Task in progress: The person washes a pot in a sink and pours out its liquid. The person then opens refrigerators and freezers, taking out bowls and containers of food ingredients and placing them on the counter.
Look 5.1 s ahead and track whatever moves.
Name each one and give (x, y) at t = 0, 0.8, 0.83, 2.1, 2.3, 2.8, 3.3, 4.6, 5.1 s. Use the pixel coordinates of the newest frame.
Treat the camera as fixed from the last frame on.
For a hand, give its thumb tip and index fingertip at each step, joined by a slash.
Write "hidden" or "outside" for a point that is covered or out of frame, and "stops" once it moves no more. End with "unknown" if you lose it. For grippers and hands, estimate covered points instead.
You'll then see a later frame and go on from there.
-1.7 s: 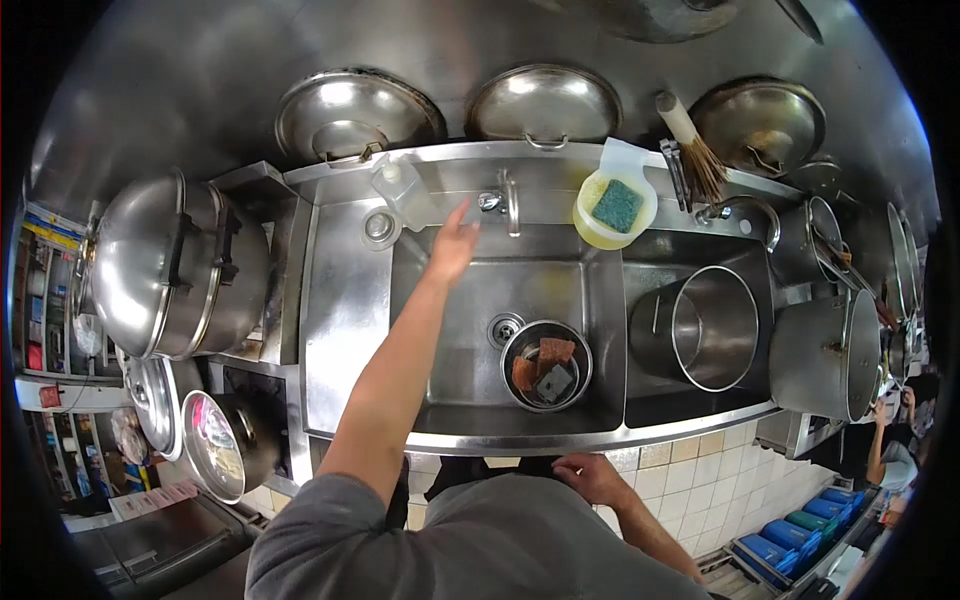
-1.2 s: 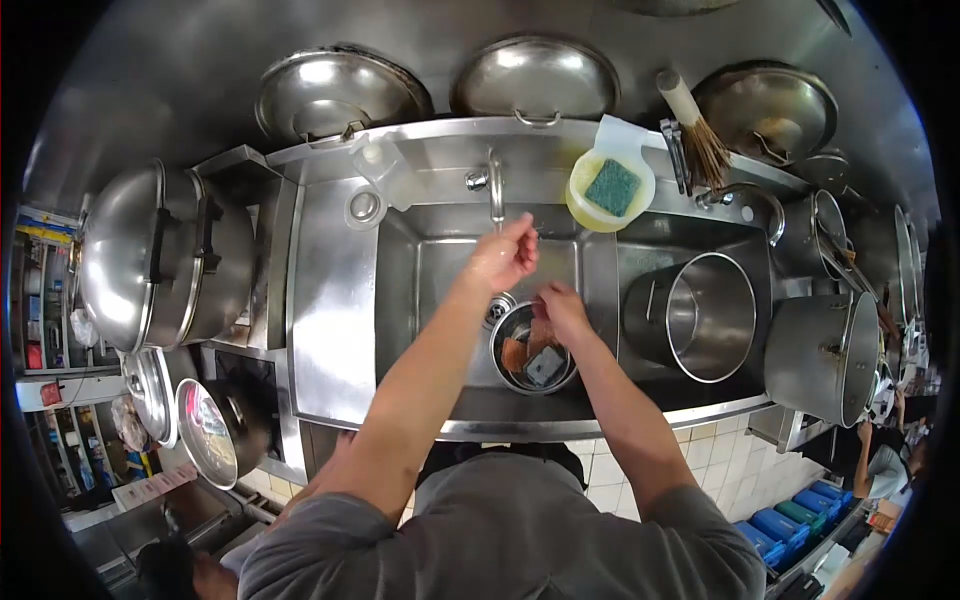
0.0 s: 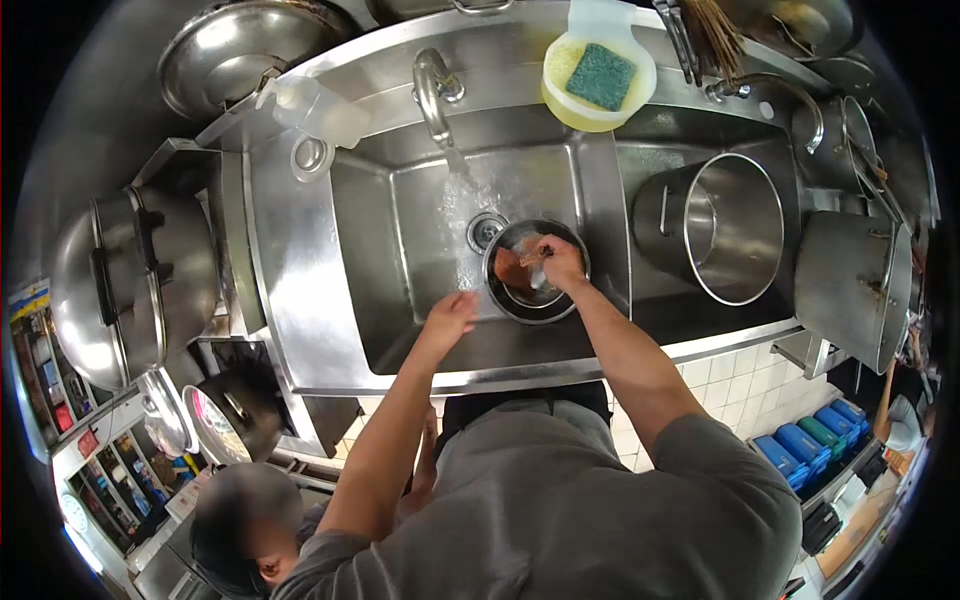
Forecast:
orange scouring pad: (526, 255) (511, 263) (516, 260) (448, 176) (445, 180) (531, 183) (589, 29) (562, 56) (562, 56)
gray-blue sponge: (538, 271) (450, 326) (453, 325) (453, 241) (444, 218) (511, 147) (626, 46) (595, 81) (595, 81)
thin brown scouring pad: (509, 270) hidden hidden hidden hidden hidden (616, 6) (581, 54) (581, 54)
left hand: (475, 294)/(474, 291) (447, 279)/(450, 283) (445, 279)/(451, 284) (434, 196)/(452, 204) (418, 173)/(447, 171) (502, 164)/(512, 175) (349, 131)/(315, 141) (327, 405)/(331, 382) (317, 546)/(308, 526)
right hand: (544, 253)/(537, 244) (500, 270)/(508, 274) (502, 266)/(509, 271) (443, 173)/(452, 150) (432, 166)/(453, 151) (525, 191)/(543, 164) (605, 56)/(649, 10) (426, 142)/(424, 161) (376, 420)/(367, 403)

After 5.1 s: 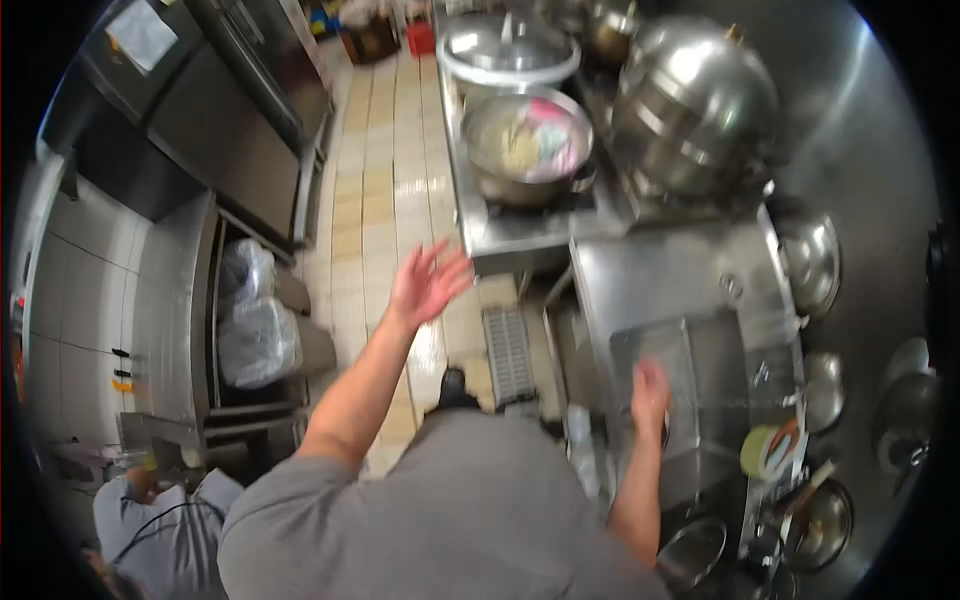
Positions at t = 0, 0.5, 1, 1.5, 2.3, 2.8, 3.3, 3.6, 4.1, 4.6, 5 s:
domed steamer lid with brass knob: (699, 82) (699, 82) (699, 82) (699, 82) (699, 82) (699, 82) (699, 82) (699, 82) (699, 82) (724, 79) (734, 47)
left hand: (418, 243)/(449, 236) (342, 212)/(408, 200) (329, 354)/(328, 350) (311, 389)/(313, 398) (530, 52)/(529, 47) (750, 150)/(749, 152) (711, 244)/(717, 242) (680, 259)/(692, 254) (744, 38)/(750, 28) (754, 24)/(732, 5) outside
right hand: (639, 366)/(644, 356) (408, 269)/(413, 261) (305, 275)/(303, 274) (581, 367)/(585, 353) (644, 467)/(653, 464) (649, 484)/(654, 481) (656, 488)/(659, 486) (680, 452)/(677, 453) (696, 358)/(697, 361) (669, 430)/(672, 429) (670, 448)/(675, 443)

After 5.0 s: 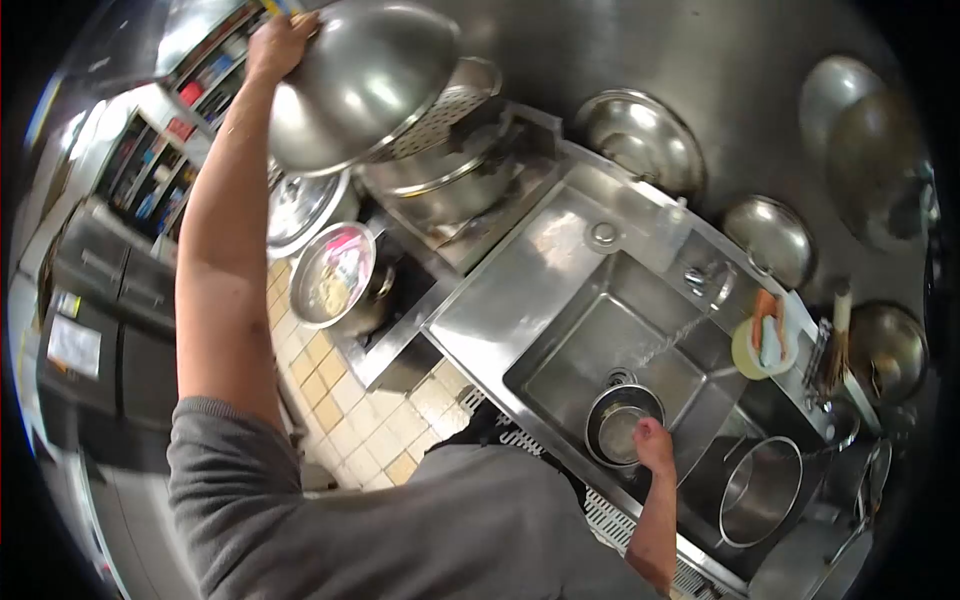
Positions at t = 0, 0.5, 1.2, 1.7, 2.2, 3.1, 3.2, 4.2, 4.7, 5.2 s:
steel colander with nested bowl: (624, 424) (624, 424) (624, 424) (624, 424) (624, 424) (624, 424) (624, 424) (624, 424) (631, 426) (616, 372)
domed steamer lid with brass knob: (360, 82) (377, 99) (412, 103) (429, 108) (416, 109) (292, 265) (293, 267) (292, 252) stops
perforated steel steamer tier: (438, 127) (438, 127) (438, 127) (428, 183) (423, 181) (335, 322) (334, 325) (336, 290) stops
left hand: (319, 10)/(292, 24) (353, 39)/(336, 45) (386, 43)/(374, 49) (334, 81)/(346, 91) (352, 83)/(354, 84) (226, 255)/(228, 250) (227, 257)/(229, 253) (224, 274)/(244, 275) (301, 439)/(307, 449) (443, 386)/(448, 373)
right hand: (636, 429)/(642, 420) (569, 398)/(577, 387) (509, 289)/(522, 272) (456, 108)/(471, 110) (473, 103)/(467, 111) (325, 252)/(333, 243) (327, 252)/(335, 243) (695, 313)/(692, 312) (630, 440)/(658, 437) (637, 394)/(648, 391)

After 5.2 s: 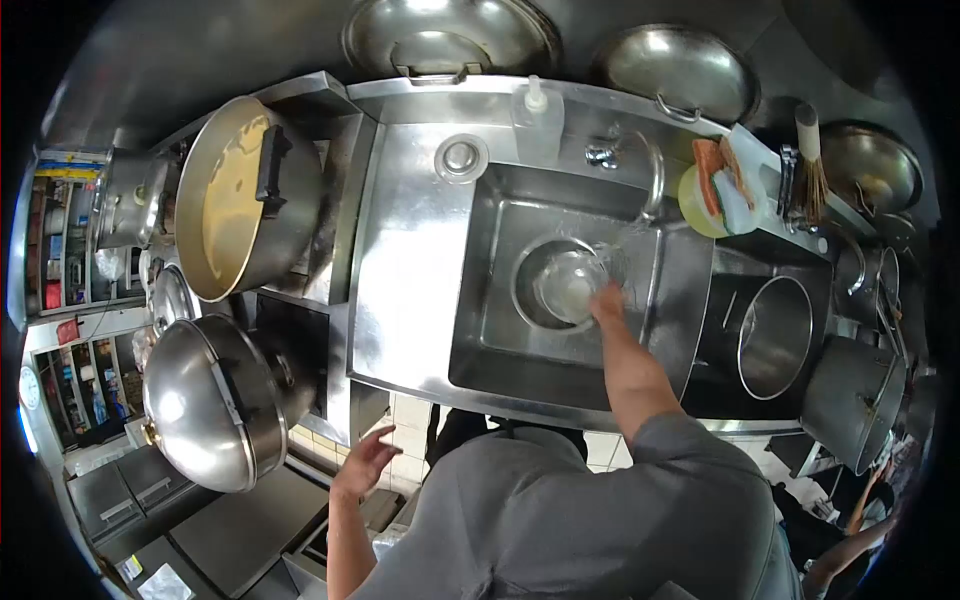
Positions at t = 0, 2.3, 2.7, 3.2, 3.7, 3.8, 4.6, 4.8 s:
steel colander with nested bowl: (561, 283) (363, 554) outside outside outside hidden hidden hidden
left hand: (397, 448)/(394, 425) (391, 579)/(396, 566) outside outside outside outside (195, 582)/(179, 566) (89, 468)/(80, 440)
right hand: (596, 291)/(606, 280) (371, 528)/(351, 504) (385, 598)/(376, 589) (463, 519)/(456, 511) (472, 549)/(480, 543) (495, 529)/(502, 521) (450, 443)/(451, 432) (402, 405)/(404, 389)

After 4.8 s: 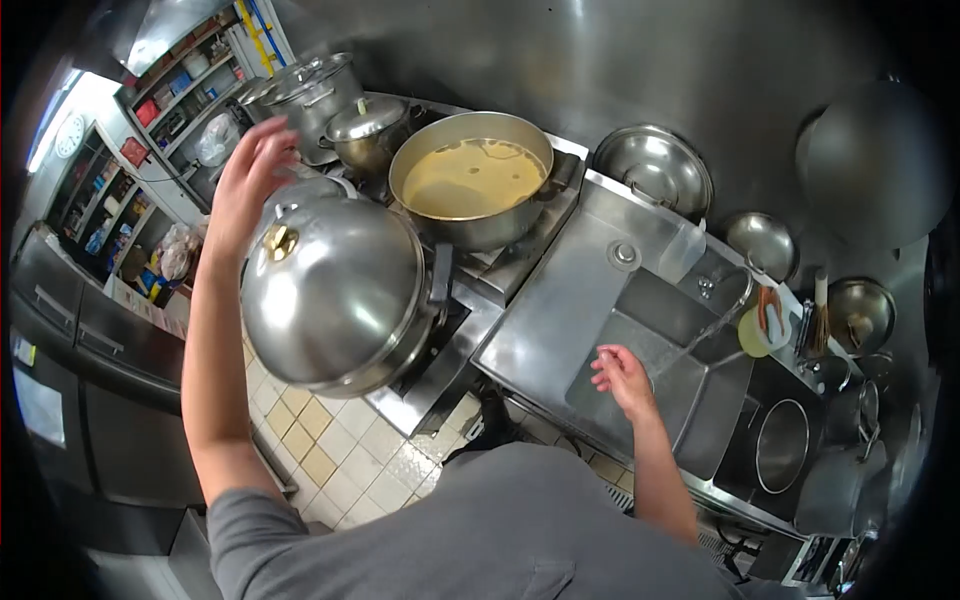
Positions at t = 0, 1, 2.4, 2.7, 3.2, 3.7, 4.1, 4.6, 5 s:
large steel pot with black handles: (473, 178) (479, 167) (657, 318) (665, 330) (673, 353) (665, 360) (660, 357) (681, 362) (660, 371)
left hand: (275, 136)/(288, 118) (404, 129)/(394, 138) (628, 197)/(621, 209) (656, 214)/(644, 222) (712, 245)/(694, 241) (740, 255)/(719, 245) (771, 254)/(752, 246) (791, 252)/(777, 256) (755, 254)/(740, 248)
right hand: (604, 350)/(598, 347) (557, 158)/(567, 160) (717, 371)/(717, 373) (722, 380)/(718, 382) (716, 402)/(713, 401) (702, 411)/(700, 408) (682, 413)/(680, 415) (677, 409)/(675, 411) (690, 407)/(688, 410)

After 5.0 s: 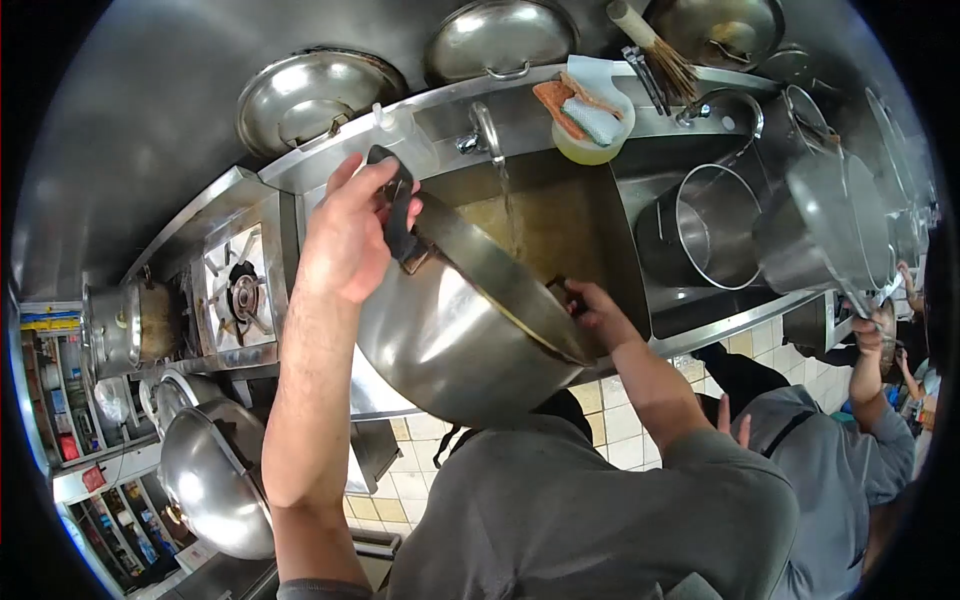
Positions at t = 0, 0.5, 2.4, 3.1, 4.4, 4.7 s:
large steel pot with black handles: (473, 312) (461, 346) hidden hidden hidden hidden
lower refrigerator door: hidden hidden outside outside outside (249, 586)
left hand: (384, 151)/(380, 146) (429, 297)/(391, 277) unknown
right hand: (567, 278)/(568, 281) (594, 335)/(607, 316) unknown

